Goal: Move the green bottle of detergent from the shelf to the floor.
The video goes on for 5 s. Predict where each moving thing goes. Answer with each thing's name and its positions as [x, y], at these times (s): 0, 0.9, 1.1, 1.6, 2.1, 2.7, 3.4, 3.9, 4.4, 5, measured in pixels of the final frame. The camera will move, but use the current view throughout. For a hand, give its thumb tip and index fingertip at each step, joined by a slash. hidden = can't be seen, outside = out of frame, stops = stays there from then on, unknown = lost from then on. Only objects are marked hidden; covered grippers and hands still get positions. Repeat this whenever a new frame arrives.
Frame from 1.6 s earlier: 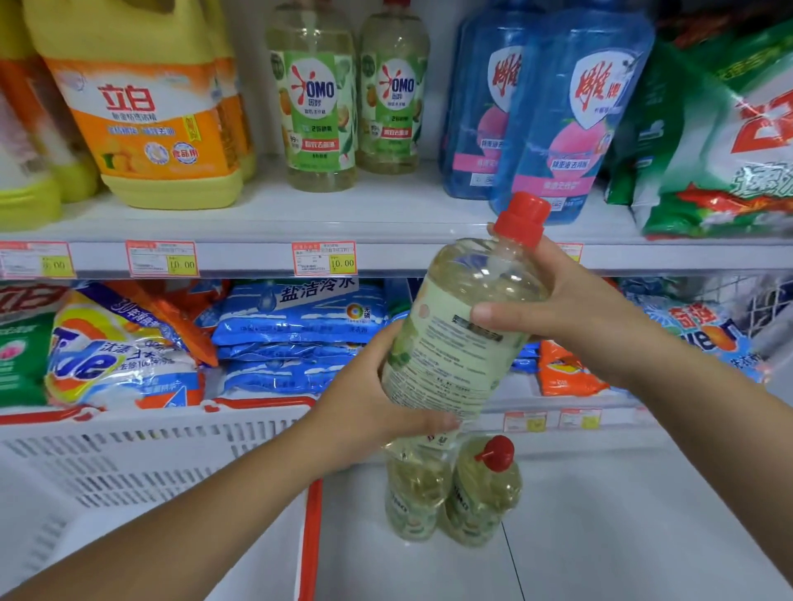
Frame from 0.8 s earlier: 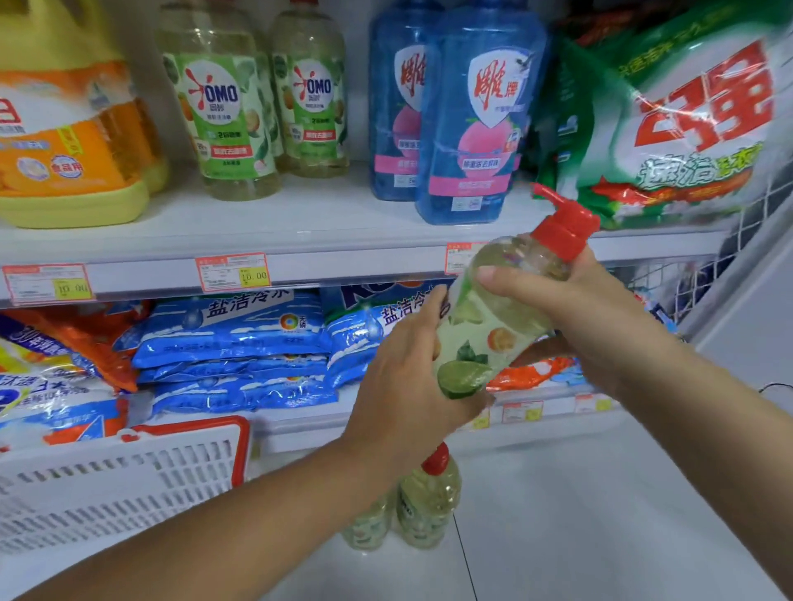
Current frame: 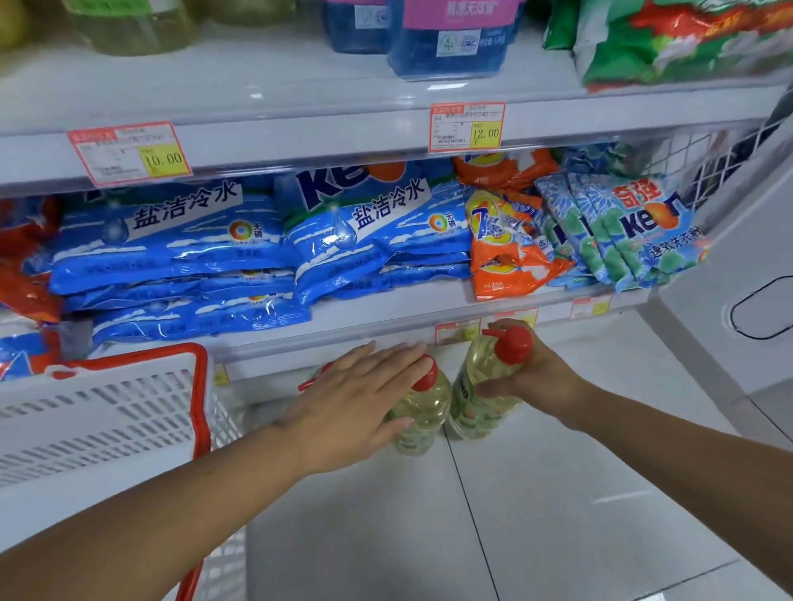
green OMO detergent bottle with red pump: [487, 382] [476, 403] stops
green OMO detergent bottle with red pump: [126, 22] [126, 22] [126, 22] outside outside [185, 63] [331, 158] [343, 217] [344, 231] [387, 299]
left hand: [407, 418]/[416, 358] [195, 101]/[172, 57] [157, 109]/[131, 96] [144, 96]/[130, 106] [132, 96]/[130, 100] [199, 235]/[233, 158] [337, 334]/[295, 196] [353, 353]/[353, 242] [345, 367]/[313, 184] [329, 414]/[321, 275]
right hand: [476, 391]/[484, 331] [347, 87]/[335, 69] outside outside outside [14, 14]/outside [347, 82]/outside [379, 193]/[352, 32] [403, 192]/[359, 45] [419, 311]/[361, 167]

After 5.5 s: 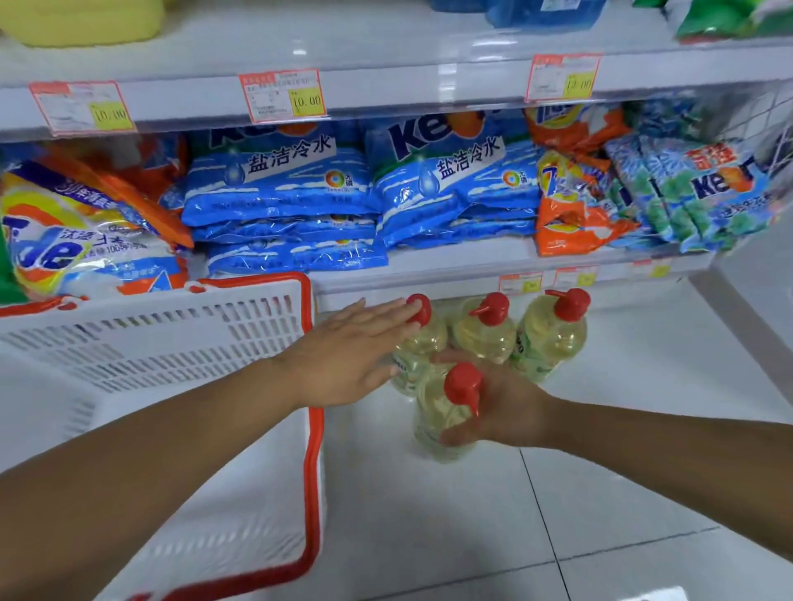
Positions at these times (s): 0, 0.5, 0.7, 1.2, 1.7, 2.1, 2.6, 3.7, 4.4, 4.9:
green OMO detergent bottle with red pump: [449, 409] [436, 407] [444, 363] stops
green OMO detergent bottle with red pump: outside outside outside outside outside outside outside [510, 51] [503, 68] [529, 33]
left hand: [398, 364]/[420, 315] [405, 347]/[422, 303] [388, 219]/[397, 187] [286, 53]/[274, 58] [288, 54]/[272, 59] [288, 52]/[276, 59] outside/[282, 31] [483, 214]/[458, 105] [472, 210]/[465, 164] [524, 188]/[478, 66]
right hand: [441, 443]/[429, 363] [459, 453]/[424, 368] [469, 353]/[429, 316] outside outside outside outside [511, 31]/outside outside outside

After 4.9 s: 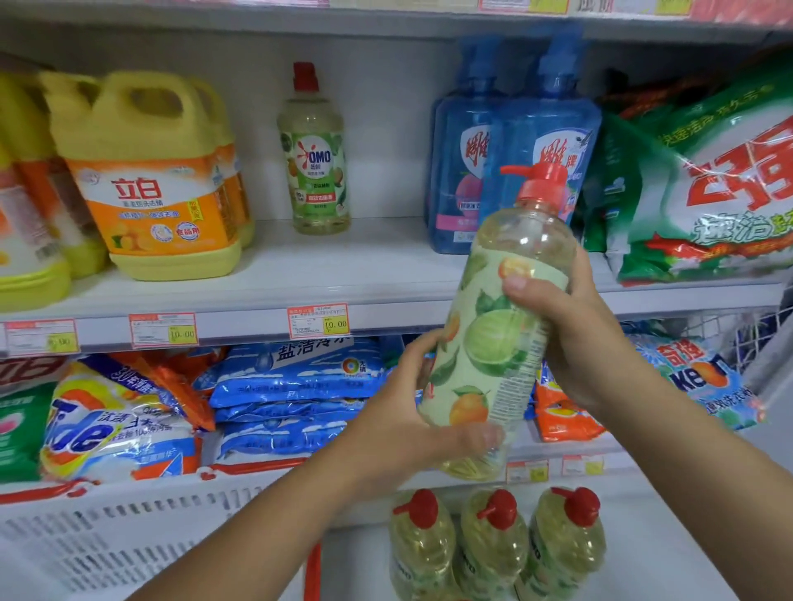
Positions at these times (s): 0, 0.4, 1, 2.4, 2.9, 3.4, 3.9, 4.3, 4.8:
green OMO detergent bottle with red pump: [498, 332] [464, 305] [447, 312] [371, 163] [368, 156] [371, 146] stops
green OMO detergent bottle with red pump: [313, 157] [313, 157] [313, 157] [313, 157] [313, 157] [313, 157] [307, 162] [324, 174] [366, 216]
left hand: [507, 445]/[466, 331] [495, 412]/[431, 309] [447, 410]/[434, 365] [291, 276]/[292, 277] [290, 276]/[290, 280] [290, 276]/[289, 282] [287, 277]/[283, 288] [285, 273]/[283, 291] [297, 265]/[305, 252]
right hand: [505, 292]/[520, 223] [433, 320]/[486, 241] [426, 349]/[455, 285] [367, 188]/[388, 163] [364, 200]/[386, 189] [310, 197]/[325, 168] [287, 203]/[318, 169] [292, 187]/[341, 149] [347, 199]/[366, 194]

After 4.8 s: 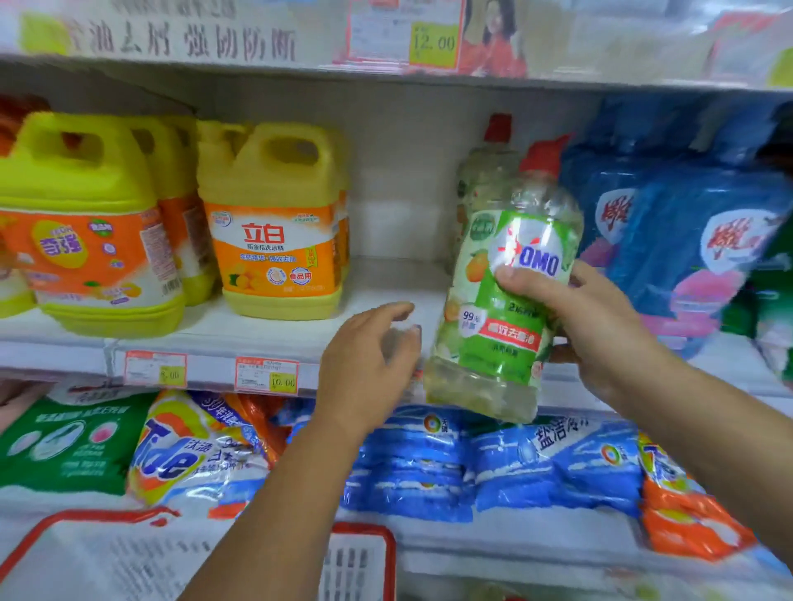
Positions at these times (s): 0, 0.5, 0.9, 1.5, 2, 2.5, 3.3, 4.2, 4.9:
green OMO detergent bottle with red pump: [506, 291] [604, 388] [668, 439] [674, 444] [671, 402] [638, 414] [529, 241] [423, 211] [417, 207]
left hand: [416, 331]/[418, 312] [608, 538]/[564, 430] [634, 592]/[599, 432] [639, 586]/[594, 445] [646, 536]/[590, 406] [629, 550]/[579, 409] [470, 359]/[423, 270] [394, 356]/[379, 335] [393, 359]/[379, 336]
right hand: [496, 276]/[505, 265] [576, 425]/[636, 319] [685, 402]/[709, 327] [753, 395]/[707, 315] [691, 381]/[744, 299] [665, 396]/[628, 327] [488, 304]/[563, 206] [416, 226]/[433, 217] [419, 237]/[444, 227]

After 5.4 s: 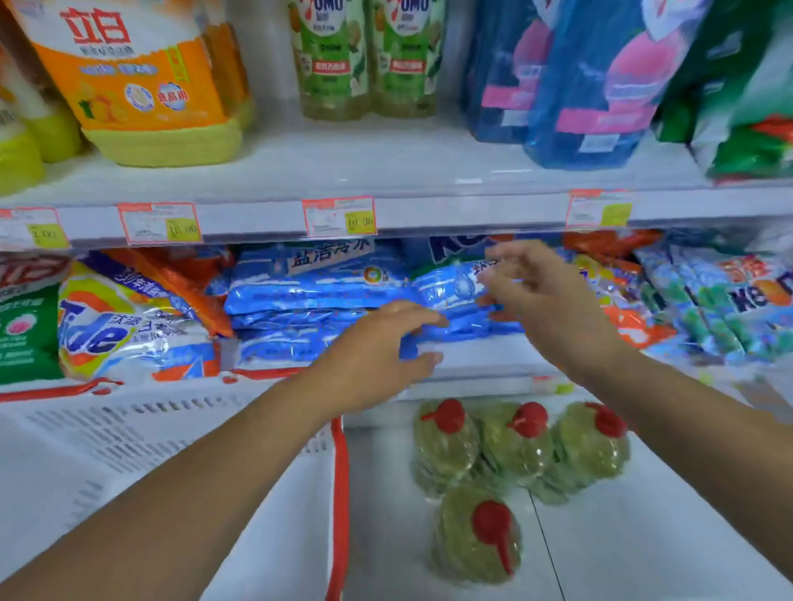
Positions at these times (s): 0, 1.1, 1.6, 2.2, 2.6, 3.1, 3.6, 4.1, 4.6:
green OMO detergent bottle with red pump: [445, 446] [445, 446] hidden hidden hidden hidden [438, 454] [441, 411] [447, 210]
green OMO detergent bottle with red pump: [477, 533] [528, 385] [411, 49] [321, 24] [321, 21] [317, 33] stops
left hand: [440, 357]/[446, 325] [495, 460]/[496, 357] [446, 170]/[374, 52] [306, 187]/[285, 162] [308, 192]/[285, 168] [314, 219]/[276, 154] [389, 413]/[392, 365] [409, 453]/[410, 356] [448, 302]/[420, 222]
right hand: [481, 279]/[481, 260] [543, 298]/[536, 258] [399, 232]/[440, 84] [313, 122]/[340, 53] [312, 103]/[341, 50] [361, 70]/[370, 30] [435, 442]/[432, 390] [454, 374]/[439, 330] [415, 288]/[438, 194]

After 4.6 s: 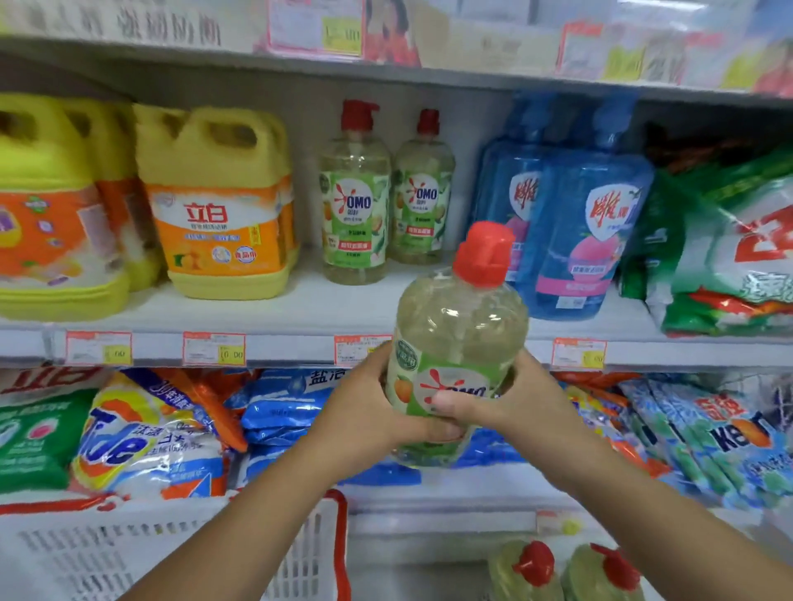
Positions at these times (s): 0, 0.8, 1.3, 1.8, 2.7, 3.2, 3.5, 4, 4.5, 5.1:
green OMO detergent bottle with red pump: [455, 359] [424, 218] [422, 208] [423, 189] stops
green OMO detergent bottle with red pump: [524, 573] hidden hidden hidden [526, 590] [488, 443] [436, 281] [331, 215] [338, 217] [357, 224]
left hand: [456, 434]/[432, 364] [371, 331]/[350, 309] [371, 331]/[351, 310] [378, 351]/[364, 306] [458, 588]/[462, 499] [474, 506]/[466, 447] [440, 368]/[417, 291] [347, 343]/[324, 311] [347, 345]/[325, 313] [448, 423]/[452, 385]
right hand: [431, 424]/[447, 344] [418, 226]/[444, 206] [416, 242]/[445, 205] [454, 249]/[475, 216] [519, 557]/[524, 527] [498, 417]/[517, 325] [416, 353]/[449, 263] [323, 251]/[358, 197] [332, 227]/[367, 205] [538, 350]/[536, 351]

